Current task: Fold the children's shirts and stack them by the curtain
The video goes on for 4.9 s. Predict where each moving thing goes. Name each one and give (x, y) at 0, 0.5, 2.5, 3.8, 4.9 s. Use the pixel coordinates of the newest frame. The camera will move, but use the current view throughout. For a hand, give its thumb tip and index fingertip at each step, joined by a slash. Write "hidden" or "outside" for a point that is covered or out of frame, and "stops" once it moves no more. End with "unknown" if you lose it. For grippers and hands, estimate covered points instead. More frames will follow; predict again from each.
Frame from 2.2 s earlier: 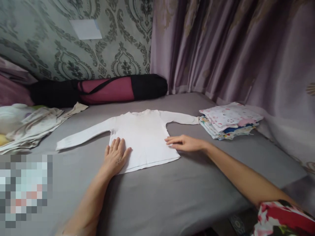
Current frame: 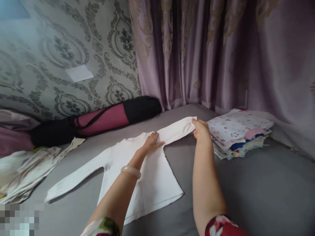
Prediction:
white long-sleeved child's shirt: (139, 172) (140, 173) (142, 174) (142, 175) (144, 167)
left hand: (163, 143)/(159, 134) (166, 144)/(160, 133) (127, 144)/(124, 141) (125, 149)/(128, 146) (119, 159)/(122, 148)
right hand: (190, 120)/(192, 119) (179, 115)/(182, 114) (161, 128)/(158, 128) (145, 141)/(151, 134) (151, 140)/(153, 131)

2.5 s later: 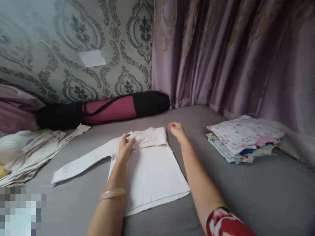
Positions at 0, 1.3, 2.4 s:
left hand: (135, 137)/(131, 134) (133, 142)/(135, 139) (126, 150)/(129, 140)
right hand: (170, 125)/(166, 125) (153, 136)/(159, 129) (159, 135)/(161, 128)

